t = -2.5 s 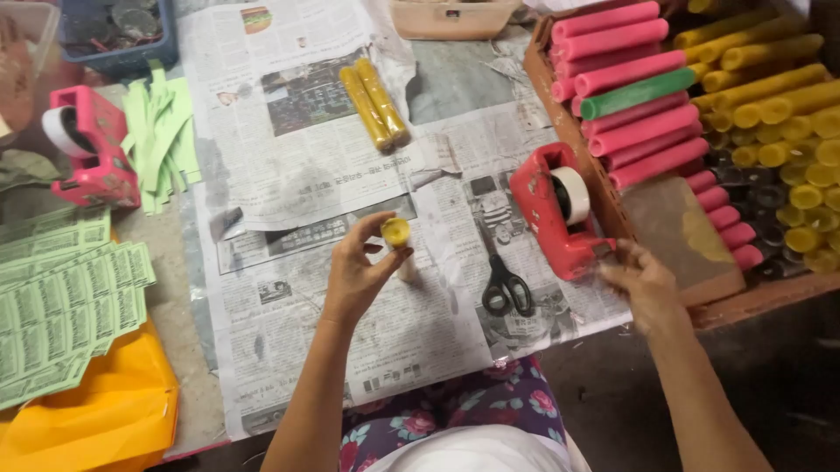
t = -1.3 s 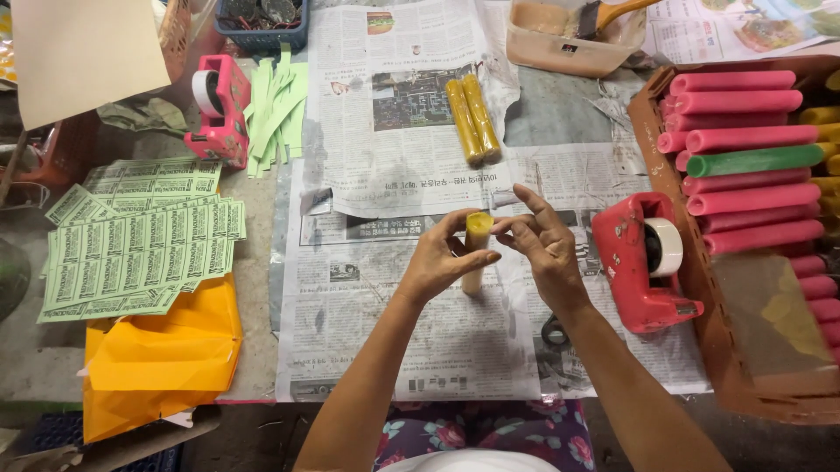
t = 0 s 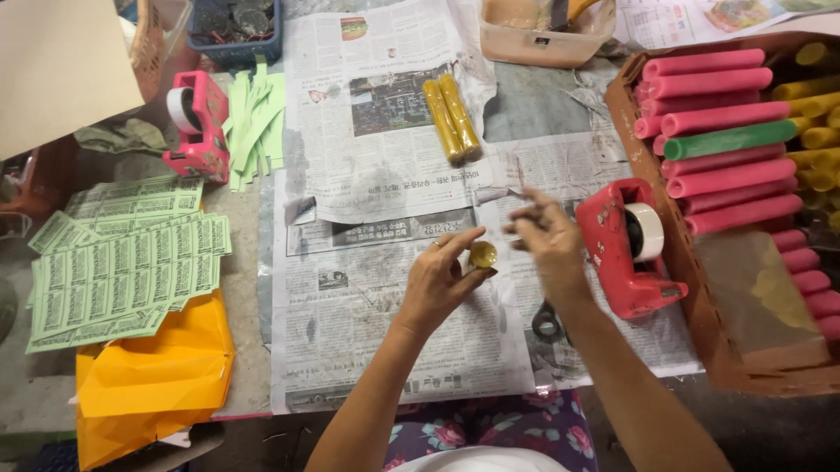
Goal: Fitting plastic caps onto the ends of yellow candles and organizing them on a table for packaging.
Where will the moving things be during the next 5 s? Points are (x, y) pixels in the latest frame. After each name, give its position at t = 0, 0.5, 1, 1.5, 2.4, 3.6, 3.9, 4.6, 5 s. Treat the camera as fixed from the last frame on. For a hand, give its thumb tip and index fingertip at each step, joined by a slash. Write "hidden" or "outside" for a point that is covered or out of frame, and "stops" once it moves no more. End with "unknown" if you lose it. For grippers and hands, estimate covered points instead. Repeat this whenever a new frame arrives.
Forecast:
yellow candle wrapped in clear plastic: (482, 261) (480, 257) (475, 260) (472, 258) (471, 257) (490, 267) (496, 269) (509, 268) (472, 246)
left hand: (490, 276)/(483, 231) (495, 267)/(484, 238) (489, 261)/(477, 233) (492, 252)/(469, 227) (495, 255)/(477, 217) (511, 276)/(505, 249) (511, 285)/(492, 221) (497, 330)/(516, 307) (486, 258)/(458, 214)
right hand: (521, 225)/(527, 187) (666, 266)/(689, 241) (687, 315)/(705, 286) (665, 324)/(676, 307) (520, 226)/(515, 194) (486, 242)/(504, 190) (487, 236)/(482, 208) (514, 271)/(499, 259) (459, 265)/(467, 244)

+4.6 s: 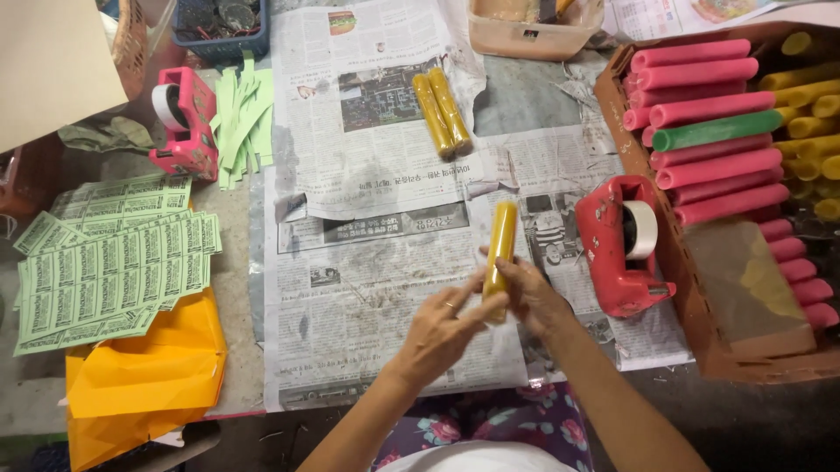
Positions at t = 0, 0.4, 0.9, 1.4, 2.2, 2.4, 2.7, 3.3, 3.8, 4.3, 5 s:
yellow candle wrapped in clear plastic: (499, 260) (462, 238) (453, 234) (445, 230) (455, 233) (454, 233) (454, 231) (455, 231) (449, 228) (449, 227) (460, 232)
red tape dispenser: (621, 246) (621, 246) (621, 246) (614, 246) (612, 216) stops
left hand: (488, 321)/(505, 297) (476, 250)/(447, 206) (479, 241)/(454, 213) (470, 237)/(432, 192) (470, 234)/(449, 203) (469, 235)/(448, 204) (470, 231)/(449, 202) (469, 230)/(453, 202) (452, 221)/(450, 190) (464, 218)/(449, 186) (476, 237)/(471, 205)
right hand: (504, 263)/(489, 251) (450, 258)/(458, 237) (634, 321)/(667, 301) (602, 301)/(663, 285) (648, 241)/(668, 218) (642, 237)/(661, 209) (652, 280)/(681, 252) (622, 301)/(651, 277) (479, 203)/(481, 166) (472, 197)/(478, 163) (465, 214)/(499, 156)

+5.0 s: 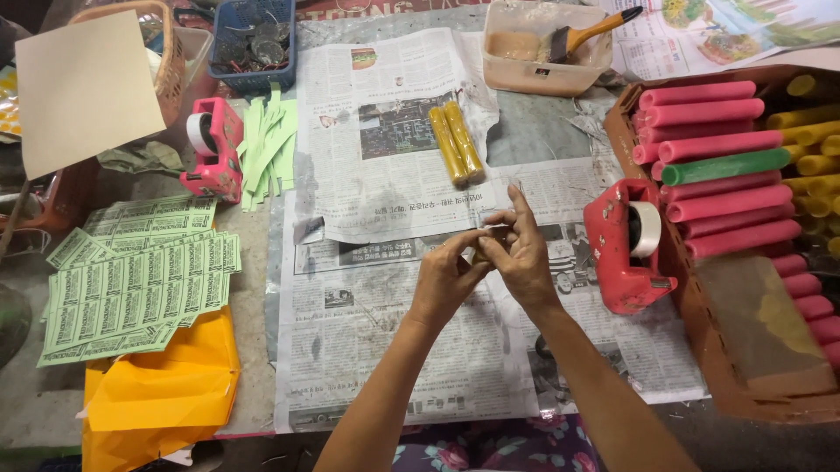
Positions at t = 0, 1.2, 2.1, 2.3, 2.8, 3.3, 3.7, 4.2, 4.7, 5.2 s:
yellow candle wrapped in clear plastic: (478, 258) (483, 265) (483, 266) (479, 263) (478, 266) (482, 266) (485, 270) (495, 275) (486, 271) (485, 282)
left hand: (493, 263)/(488, 232) (495, 277)/(481, 250) (492, 266)/(473, 245) (493, 263)/(468, 246) (501, 264)/(482, 236) (498, 257)/(484, 229) (494, 269)/(494, 243) (504, 293)/(487, 247) (490, 281)/(486, 252) (490, 284)/(486, 260)
right hand: (483, 241)/(517, 186) (669, 268)/(692, 246) (634, 313)/(652, 308) (637, 332)/(666, 320) (527, 254)/(532, 217) (514, 230)/(517, 200) (489, 256)/(516, 201) (491, 247)/(492, 217) (473, 307)/(482, 259) (473, 308)/(478, 295)

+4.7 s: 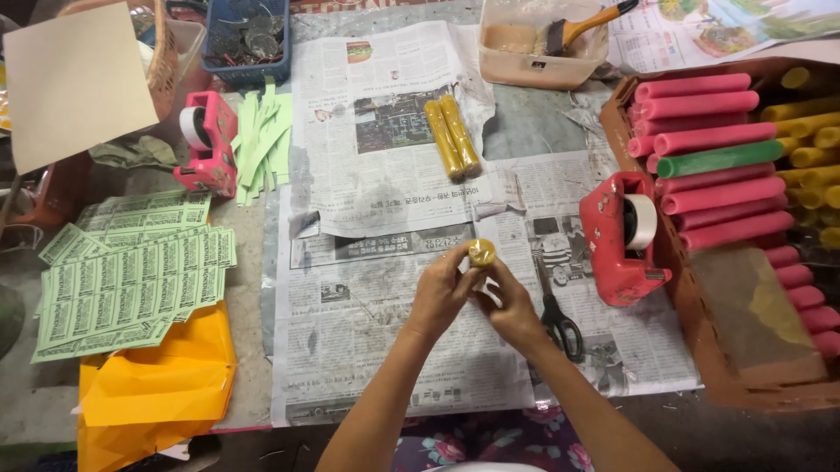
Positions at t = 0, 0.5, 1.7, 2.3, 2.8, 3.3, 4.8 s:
yellow candle wrapped in clear plastic: (480, 262) (478, 272) (434, 144) stops
yellow candle: hidden hidden outside outside (765, 305) (484, 308) (420, 300)
clear plastic wrapping sheet: hidden hidden hidden hidden hidden (766, 327) (577, 259)
left hand: (485, 272)/(481, 244) (484, 274)/(480, 251) (448, 181)/(435, 156) (403, 289)/(397, 267) (569, 341)/(567, 284) (459, 332)/(460, 300) (407, 330)/(398, 299)
right hand: (468, 299)/(476, 250) (468, 299)/(473, 286) outside outside outside/(815, 322) (761, 314)/(794, 290) (587, 250)/(569, 241)

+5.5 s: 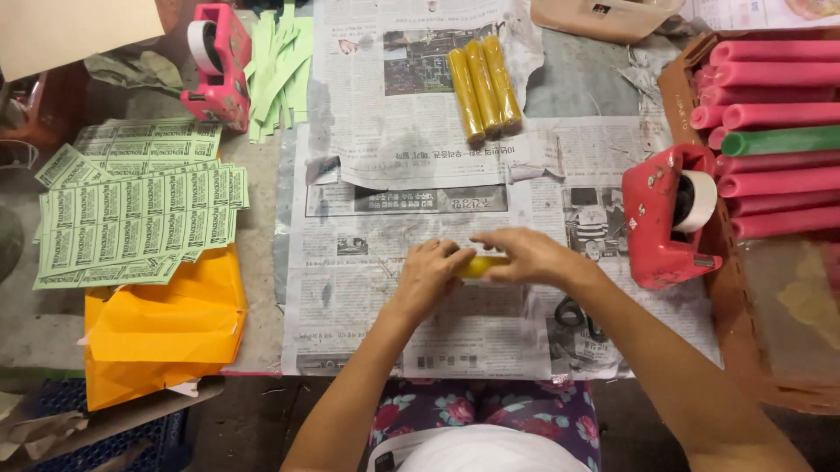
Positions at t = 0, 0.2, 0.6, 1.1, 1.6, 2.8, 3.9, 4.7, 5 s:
yellow candle: (483, 266) (500, 243) (550, 249) (548, 271) (555, 253) (467, 273) (480, 277) (481, 271) (485, 270)
clear plastic wrapping sheet: (483, 288) (474, 290) (465, 316) (466, 340) (475, 292) (466, 295) (483, 291) (484, 283) (489, 278)
left hand: (457, 285)/(471, 256) (472, 269)/(455, 214) (486, 348)/(482, 283) (481, 371)/(473, 342) (483, 262)/(474, 262) (473, 289)/(473, 298) (475, 289)/(472, 300) (478, 275)/(477, 271) (467, 273)/(472, 273)
right hand: (484, 284)/(472, 243) (515, 266)/(506, 232) (556, 265)/(553, 236) (557, 287)/(550, 258) (561, 270)/(560, 240) (490, 282)/(478, 264) (485, 285)/(470, 267) (520, 286)/(516, 264) (521, 284)/(517, 264)

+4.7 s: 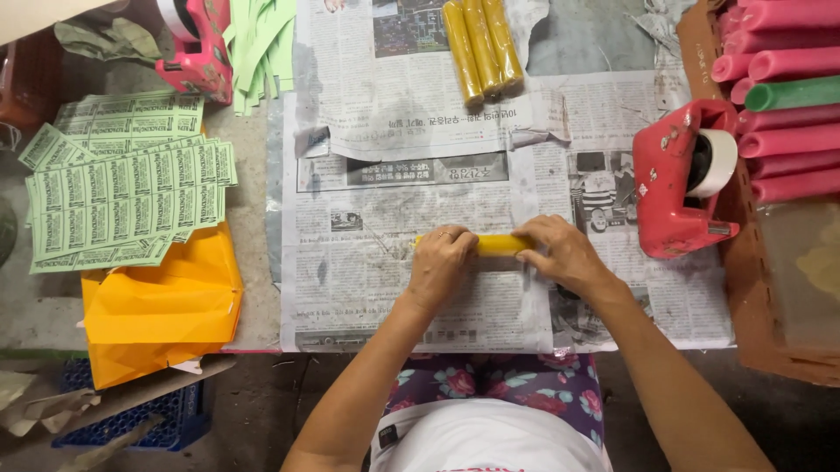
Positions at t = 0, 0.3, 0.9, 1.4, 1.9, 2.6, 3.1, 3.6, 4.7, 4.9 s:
clear plastic wrapping sheet: (480, 256) (485, 251) (490, 252) (491, 250) (489, 251) (488, 246) (475, 240) (473, 241) (468, 241) (467, 246)
left hand: (473, 247)/(473, 244) (462, 246)/(467, 246) (466, 251)/(470, 243) (468, 250)/(471, 237) (465, 252)/(470, 238) (463, 248)/(468, 237) (465, 240)/(470, 229) (463, 243)/(470, 230) (460, 233)/(462, 211) (473, 228)/(472, 196)
right hand: (517, 258)/(513, 235) (518, 256)/(514, 235) (713, 229)/(714, 215) (718, 217)/(735, 187) (712, 261)/(739, 242) (604, 280)/(640, 247) (483, 249)/(512, 210) (484, 247)/(521, 202) (474, 247)/(474, 237) (474, 255)/(470, 241)

